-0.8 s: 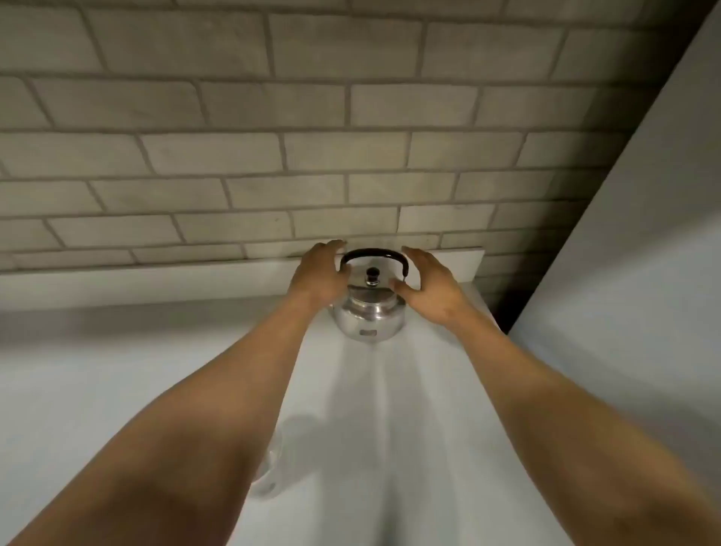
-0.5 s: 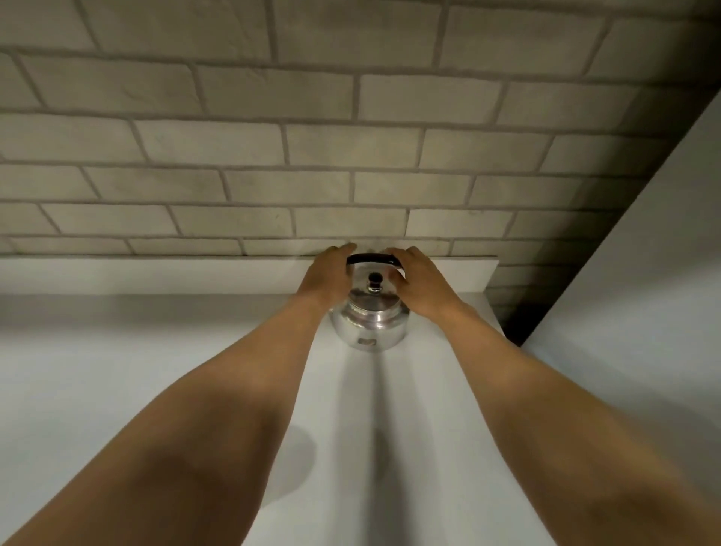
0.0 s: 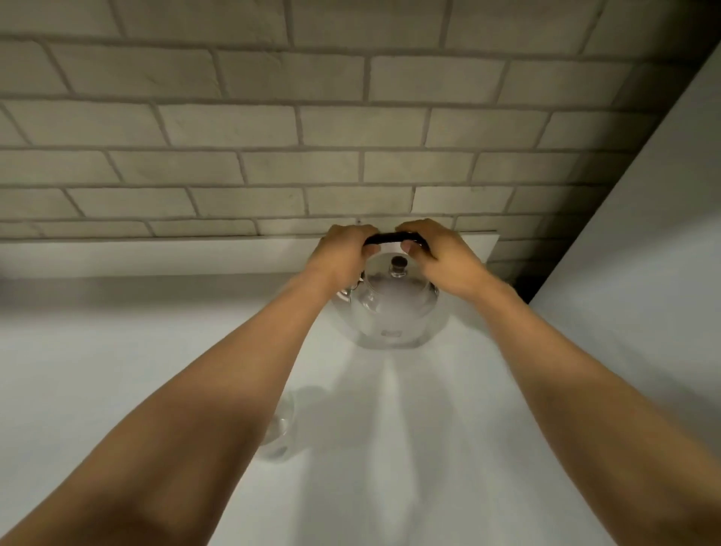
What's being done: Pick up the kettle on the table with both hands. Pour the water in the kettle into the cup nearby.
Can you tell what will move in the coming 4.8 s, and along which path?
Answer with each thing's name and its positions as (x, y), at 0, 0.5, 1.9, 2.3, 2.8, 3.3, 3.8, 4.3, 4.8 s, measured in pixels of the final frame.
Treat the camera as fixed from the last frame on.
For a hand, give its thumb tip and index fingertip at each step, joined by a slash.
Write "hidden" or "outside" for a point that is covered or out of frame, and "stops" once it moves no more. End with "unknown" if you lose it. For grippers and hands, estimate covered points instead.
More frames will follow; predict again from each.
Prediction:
silver metal kettle with black handle: (394, 296) (412, 364) (400, 433) (383, 432) (390, 422) (399, 417) (400, 407) (396, 401) (392, 397)
left hand: (374, 243)/(378, 241) (371, 321)/(368, 287) (368, 465)/(359, 411) (353, 457)/(341, 405) (360, 451)/(348, 396) (364, 446)/(347, 390) (365, 439)/(344, 384) (360, 435)/(336, 381) (356, 431)/(332, 378)
right hand: (407, 242)/(397, 235) (414, 281)/(410, 260) (284, 379)/(286, 351) (249, 384)/(255, 364) (245, 385)/(256, 361) (241, 384)/(255, 361) (239, 379)/(254, 354) (236, 371)/(249, 349) (233, 370)/(247, 351)

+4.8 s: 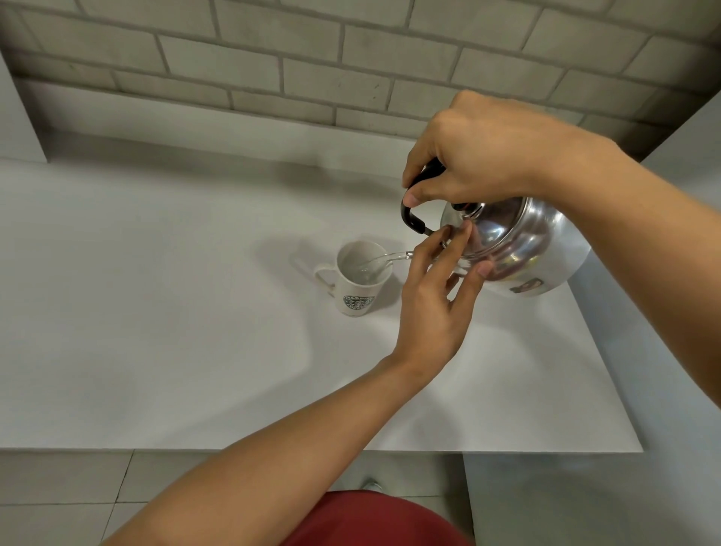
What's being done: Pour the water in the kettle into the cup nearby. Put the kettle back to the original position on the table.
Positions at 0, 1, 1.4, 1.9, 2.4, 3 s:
silver metal kettle with black handle: (515, 238) (509, 239) (496, 252) (495, 286) (500, 265) (451, 182)
left hand: (480, 261)/(463, 221) (477, 263)/(460, 224) (472, 272)/(461, 233) (478, 298)/(477, 271) (501, 190)/(511, 184) (435, 135)/(443, 127)
right hand: (400, 194)/(402, 185) (394, 199)/(397, 189) (417, 191)/(418, 177) (497, 211)/(502, 196) (530, 189)/(532, 176) (496, 143)/(492, 128)

